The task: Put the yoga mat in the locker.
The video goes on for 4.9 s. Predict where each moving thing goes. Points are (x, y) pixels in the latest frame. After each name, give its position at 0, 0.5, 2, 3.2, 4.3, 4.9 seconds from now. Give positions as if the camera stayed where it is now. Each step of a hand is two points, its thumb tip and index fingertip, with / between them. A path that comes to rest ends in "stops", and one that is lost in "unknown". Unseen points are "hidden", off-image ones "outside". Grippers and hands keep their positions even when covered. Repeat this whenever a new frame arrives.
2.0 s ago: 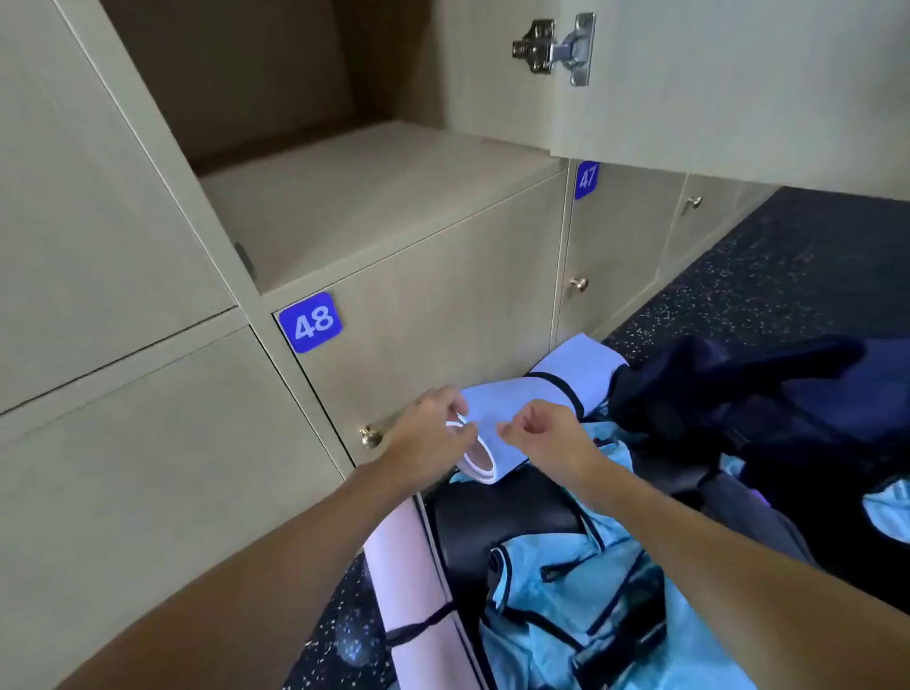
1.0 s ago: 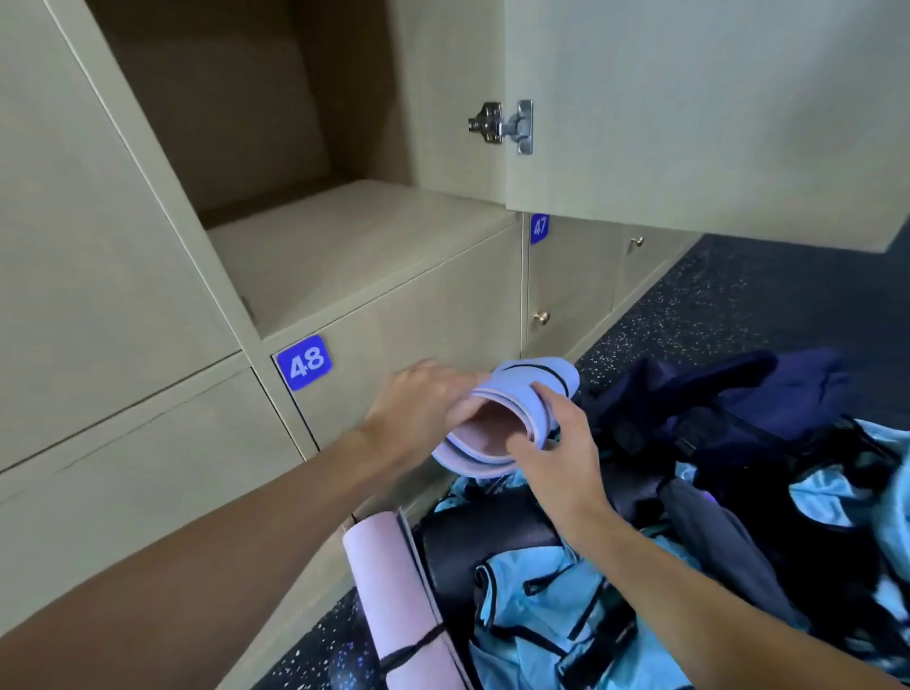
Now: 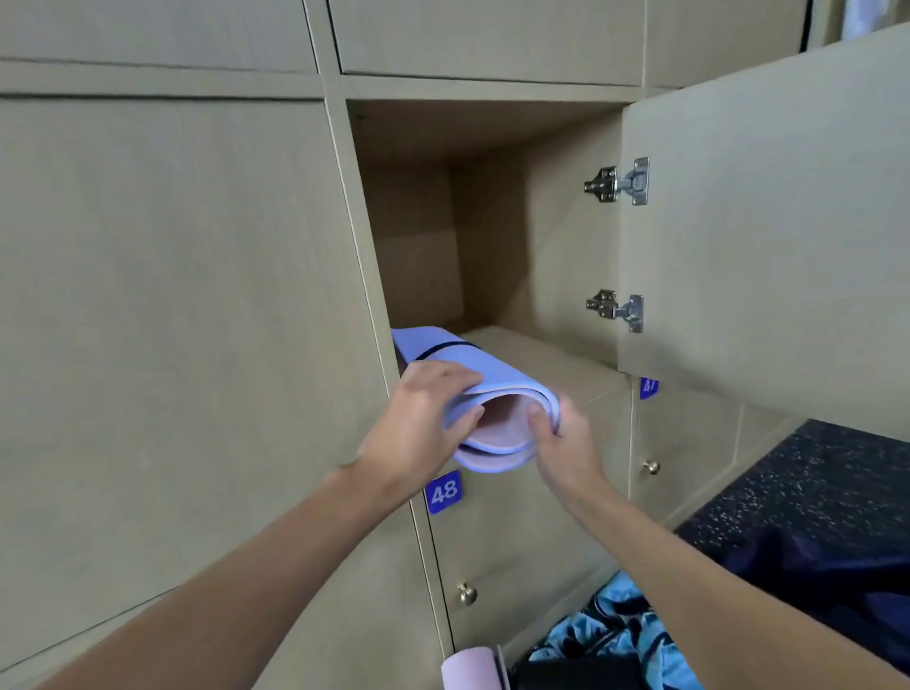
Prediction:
light blue rolled yoga mat: (472, 378) (439, 389) (423, 378) (400, 362) stops
pink rolled yoga mat: (472, 670) (472, 670) (472, 670) outside (574, 587) (550, 426)
left hand: (471, 406)/(474, 379) (412, 425)/(408, 361) (412, 434)/(396, 337) outside/(473, 643) (516, 417)/(510, 395) (532, 418)/(535, 373)
right hand: (533, 409)/(527, 393) (480, 404)/(468, 385) (442, 410)/(433, 362) outside/(506, 669) (588, 685)/(601, 554) (541, 455)/(555, 398)

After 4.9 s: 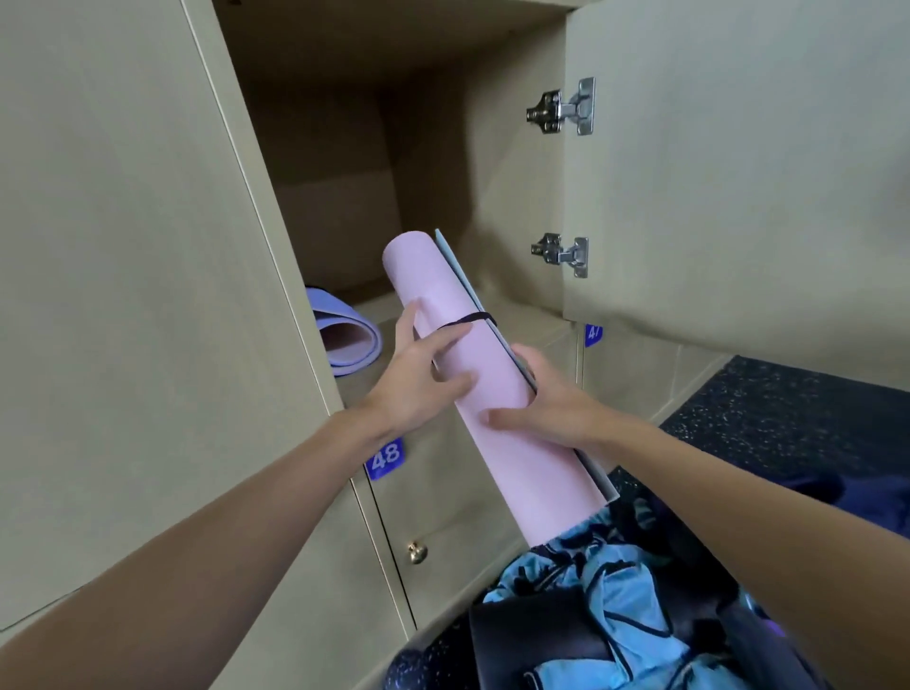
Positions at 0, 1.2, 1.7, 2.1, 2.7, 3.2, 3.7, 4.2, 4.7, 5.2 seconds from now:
pink rolled yoga mat: (491, 384) (433, 318) (411, 314) (389, 310) (377, 305) stops
left hand: (472, 376)/(474, 327) (447, 369)/(419, 331) (443, 367)/(408, 327) (449, 373)/(398, 324) (450, 389)/(431, 362) (451, 392)/(431, 365) (466, 403)/(455, 380) outside outside outside
right hand: (481, 415)/(496, 353) (479, 367)/(456, 316) (467, 349)/(451, 316) (441, 338)/(424, 310) (428, 342)/(410, 304) (417, 340)/(405, 300) (504, 399)/(495, 358) outside outside outside

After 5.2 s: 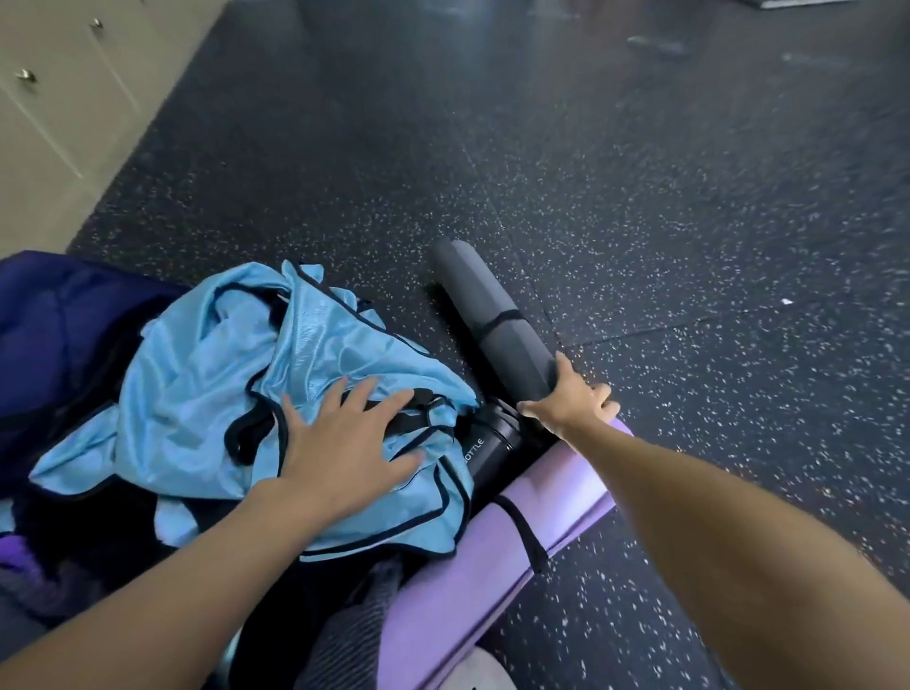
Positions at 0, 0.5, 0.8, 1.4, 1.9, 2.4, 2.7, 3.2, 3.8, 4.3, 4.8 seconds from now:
dark gray rolled yoga mat: (498, 324) (476, 247) (79, 258) hidden hidden hidden hidden hidden hidden hidden hidden
left hand: (426, 445)/(407, 380) (401, 372)/(377, 316) (105, 401)/(20, 134) unknown
right hand: (515, 404)/(556, 354) (522, 340)/(569, 267) (297, 371)/(362, 232) unknown

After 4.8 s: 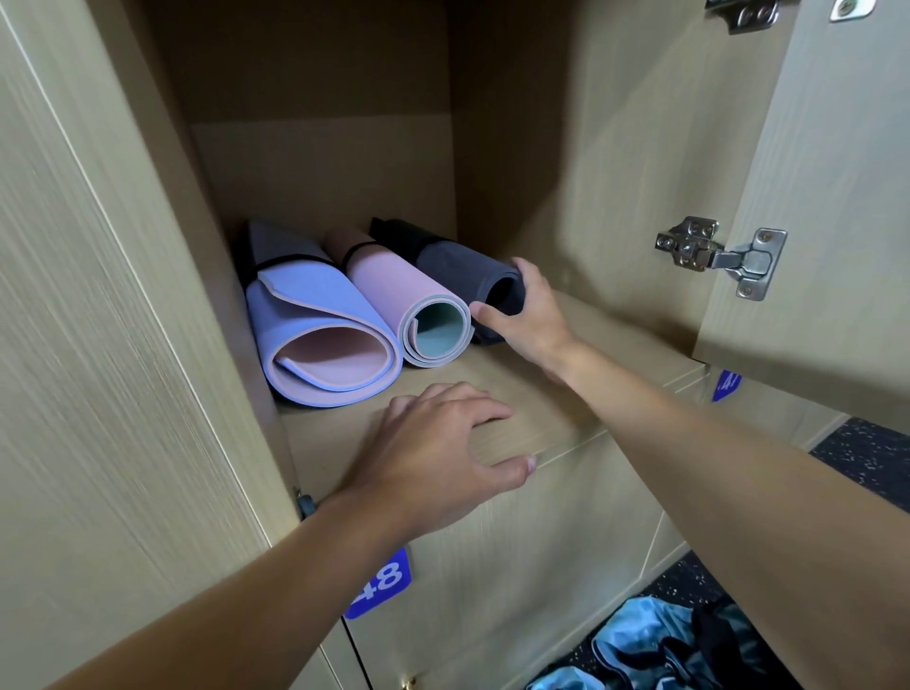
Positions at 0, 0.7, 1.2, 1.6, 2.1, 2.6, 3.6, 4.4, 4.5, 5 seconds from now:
purple rolled yoga mat: hidden hidden hidden hidden hidden hidden outside (658, 325) (628, 335) (546, 286)
left hand: (540, 455)/(519, 399) (587, 491)/(576, 462) unknown
right hand: (470, 306)/(513, 261) (626, 443)/(645, 363) unknown

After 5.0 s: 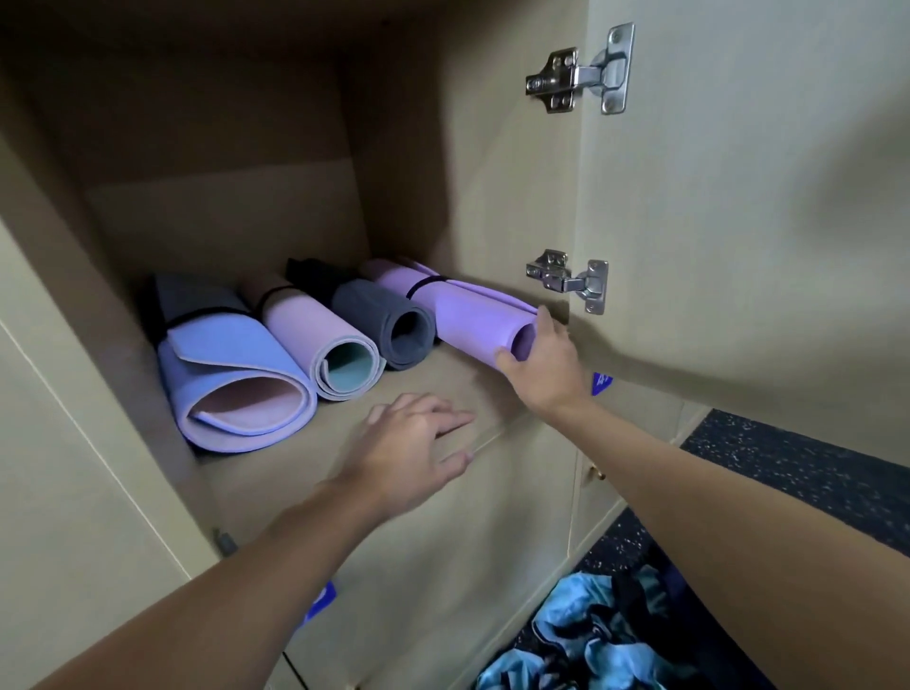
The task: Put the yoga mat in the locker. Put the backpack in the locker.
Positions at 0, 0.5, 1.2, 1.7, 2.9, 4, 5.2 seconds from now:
purple rolled yoga mat: (455, 309) (436, 297) (430, 292) (457, 309) stops
navy blue backpack: (697, 619) (697, 619) (697, 619) (697, 619) outside outside outside
left hand: (472, 446)/(475, 407) (476, 443)/(475, 405) (476, 443)/(478, 405) (484, 451)/(476, 414) outside/(902, 582) (734, 516)/(836, 549) (468, 281)/(479, 185)
right hand: (501, 346)/(547, 304) (461, 361)/(482, 310) (468, 348)/(458, 291) (494, 398)/(502, 336) outside (893, 611)/outside (628, 291)/(740, 342)

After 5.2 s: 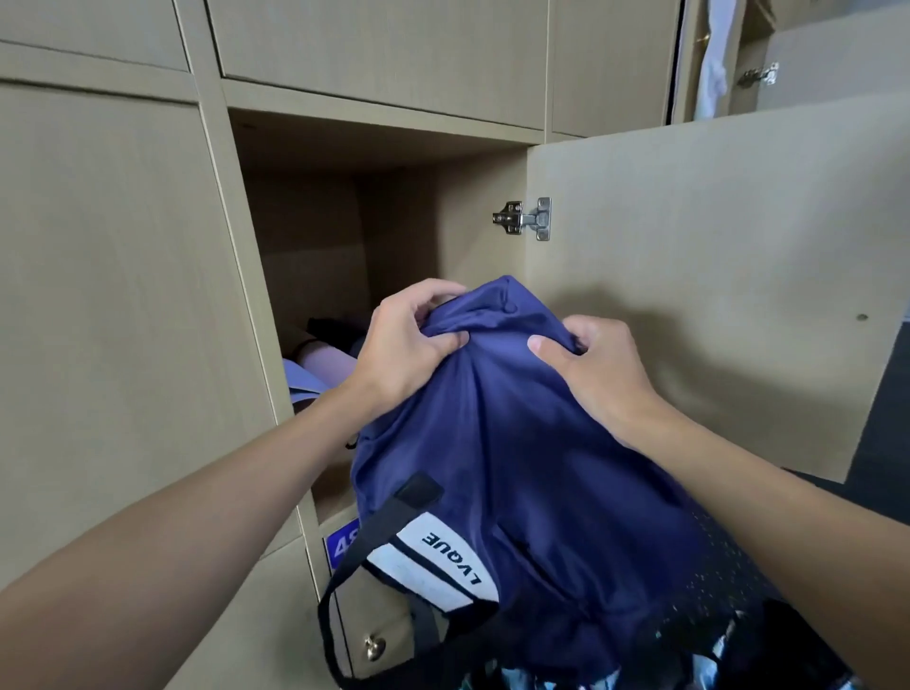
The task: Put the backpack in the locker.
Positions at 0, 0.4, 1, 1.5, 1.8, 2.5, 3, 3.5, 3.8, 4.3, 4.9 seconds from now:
navy blue backpack: (512, 477) (474, 411) (431, 350) (403, 348) (406, 341) (399, 340) (382, 343) (379, 333) (376, 317) (386, 326) (373, 325)
left hand: (464, 337)/(470, 297) (403, 276)/(389, 247) (430, 320)/(411, 265) (383, 353)/(360, 310) (414, 367)/(400, 326) (456, 457)/(451, 375) (436, 423)/(446, 360) (425, 382)/(440, 338) (401, 329)/(402, 286) (450, 386)/(444, 325) (388, 400)/(402, 315)
right hand: (534, 342)/(575, 363) (540, 348)/(547, 346) (439, 264)/(436, 266) (381, 287)/(388, 262) (432, 325)/(441, 304) (468, 367)/(518, 330) (444, 329)/(479, 293) (435, 346)/(474, 324) (420, 294)/(450, 264) (448, 316)/(438, 320) (409, 310)/(420, 287)

